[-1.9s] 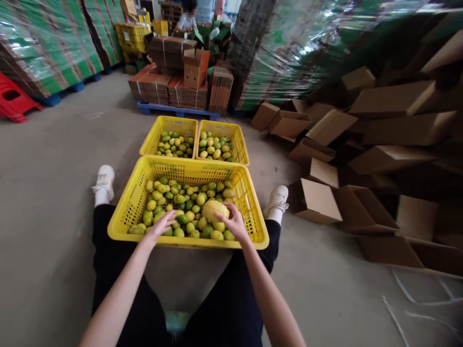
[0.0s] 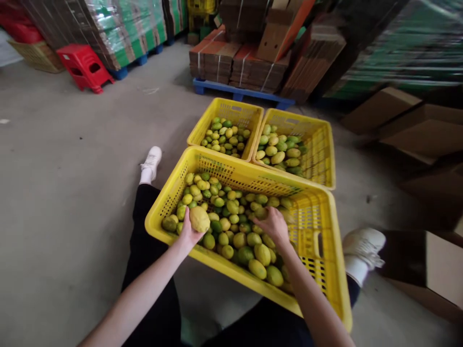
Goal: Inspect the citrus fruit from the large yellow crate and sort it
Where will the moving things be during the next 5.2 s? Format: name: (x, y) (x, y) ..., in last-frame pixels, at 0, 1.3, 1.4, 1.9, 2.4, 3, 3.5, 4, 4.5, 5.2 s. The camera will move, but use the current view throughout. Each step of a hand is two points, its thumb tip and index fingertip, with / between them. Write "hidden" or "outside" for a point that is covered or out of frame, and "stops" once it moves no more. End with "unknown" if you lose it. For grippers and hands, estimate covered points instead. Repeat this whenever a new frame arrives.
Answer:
large bumpy yellow lemon: (200, 220) (203, 288) (195, 290) (187, 312) outside outside outside outside (268, 343) outside
small green lemon: (261, 213) (225, 318) (230, 339) (222, 317) (212, 334) (218, 306) outside outside outside outside
left hand: (188, 208)/(199, 209) (205, 311)/(206, 263) (194, 294)/(204, 261) (176, 293)/(193, 272) outside/(204, 291) (219, 325)/(216, 279) outside/(216, 337) outside outside/(224, 308) outside/(223, 311)
right hand: (256, 218)/(260, 212) (234, 303)/(219, 294) (246, 322)/(223, 314) (237, 337)/(225, 283) outside/(229, 298) outside/(239, 322) outside outside outside/(274, 309) outside/(289, 331)

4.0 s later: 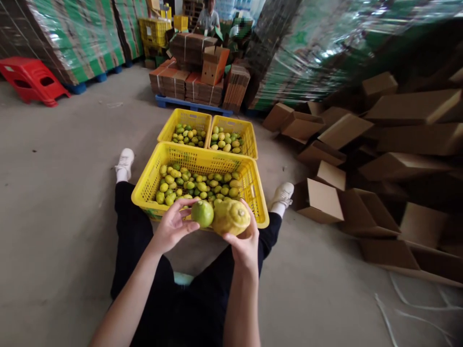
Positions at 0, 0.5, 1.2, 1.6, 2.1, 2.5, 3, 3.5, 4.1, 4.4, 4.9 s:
large bumpy yellow lemon: (231, 218) (222, 214) (226, 218) (224, 218) (224, 219) (224, 218) (223, 220) (219, 222) (212, 220) (215, 222) (217, 220)
small green lemon: (203, 214) (200, 215) (202, 213) (202, 213) (189, 201) (194, 210) (197, 214) (184, 212) (184, 216) (184, 215) (180, 212)
left hand: (199, 223)/(197, 204) (213, 224)/(198, 201) (201, 218)/(198, 200) (212, 222)/(200, 202) (187, 203)/(188, 195) (190, 208)/(195, 205) (199, 229)/(197, 199) (186, 205)/(188, 200) (182, 201)/(189, 202) (182, 201)/(190, 206) (179, 199)/(182, 200)
right hand: (224, 233)/(237, 202) (225, 217)/(225, 203) (229, 221)/(231, 206) (224, 222)/(226, 206) (236, 215)/(223, 207) (225, 216)/(222, 205) (208, 229)/(231, 207) (228, 220)/(219, 208) (228, 214)/(218, 202) (226, 214)/(214, 208) (227, 212)/(217, 207)

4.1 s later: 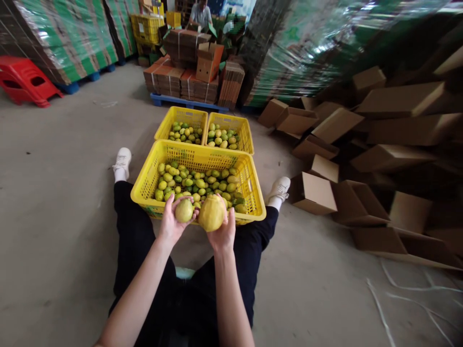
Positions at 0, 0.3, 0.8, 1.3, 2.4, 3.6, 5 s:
large bumpy yellow lemon: (212, 213) (214, 215) (216, 213) (210, 205) (216, 205) (218, 167) (224, 160)
small green lemon: (184, 210) (184, 210) (180, 206) (179, 197) (176, 179) (193, 157) (202, 157)
left hand: (182, 196)/(188, 197) (182, 197)/(190, 200) (178, 194)/(182, 195) (178, 186)/(178, 186) (174, 165)/(185, 173) (188, 154)/(199, 158) (196, 159)/(198, 155)
right hand: (227, 206)/(217, 195) (225, 207)/(213, 202) (226, 205)/(216, 201) (220, 199)/(213, 196) (225, 194)/(216, 193) (226, 161)/(215, 161) (234, 162)/(228, 157)

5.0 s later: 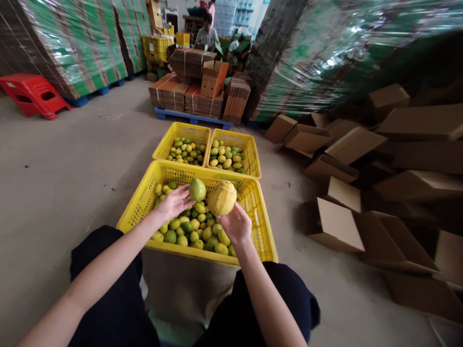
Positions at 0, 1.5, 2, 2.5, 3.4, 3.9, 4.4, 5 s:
large bumpy yellow lemon: (221, 198) (240, 209) (231, 222) (179, 310) hidden hidden hidden hidden
oval yellow-green lemon: hidden hidden hidden hidden hidden (163, 226) (200, 202) (218, 209)
right hand: (233, 202)/(227, 192) (248, 200)/(233, 203) (234, 208)/(219, 218) (172, 289)/(173, 286) (199, 247)/(197, 233) (230, 237)/(229, 220) (211, 225)/(216, 194) (215, 214)/(211, 197)

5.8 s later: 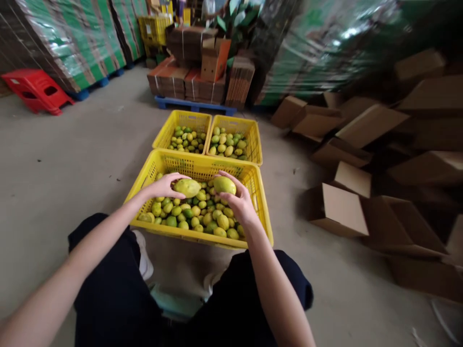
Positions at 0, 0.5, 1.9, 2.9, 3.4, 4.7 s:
oval yellow-green lemon: (224, 186) (221, 188) (207, 189) (198, 185) (194, 183) (192, 178)
large elongated yellow-green lemon: (187, 188) (182, 164) (188, 184) (196, 197) (204, 195) (212, 184)
left hand: (184, 199)/(189, 182) (172, 161)/(185, 162) (186, 174)/(192, 173) (191, 196)/(199, 177) (195, 186)/(195, 175) (196, 185)/(196, 172)
right hand: (220, 194)/(216, 173) (223, 185)/(214, 170) (209, 195)/(208, 179) (199, 196)/(190, 184) (207, 193)/(197, 177) (205, 190)/(216, 172)

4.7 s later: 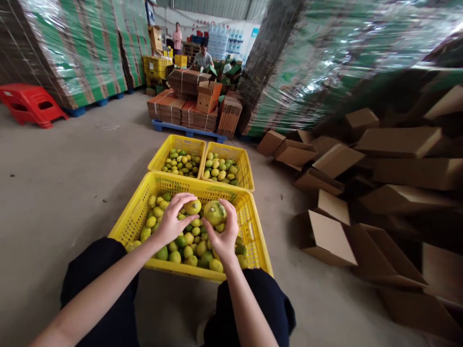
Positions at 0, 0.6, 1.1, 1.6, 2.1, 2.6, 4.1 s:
oval yellow-green lemon: (192, 205) (192, 207) (185, 209) (188, 211) (186, 210) (184, 211) (185, 206)
large elongated yellow-green lemon: (214, 213) (212, 212) (207, 219) (205, 216) stops
left hand: (197, 214)/(197, 200) (198, 213)/(197, 199) (186, 198)/(196, 210) (189, 201)/(193, 203) (189, 200)/(193, 200) (185, 197)/(191, 201) (186, 199)/(186, 199)
right hand: (206, 219)/(218, 201) (204, 216)/(216, 203) (211, 205)/(199, 211) (208, 206)/(202, 210) (212, 207)/(211, 206) (212, 207)/(208, 205) (200, 216)/(212, 204)

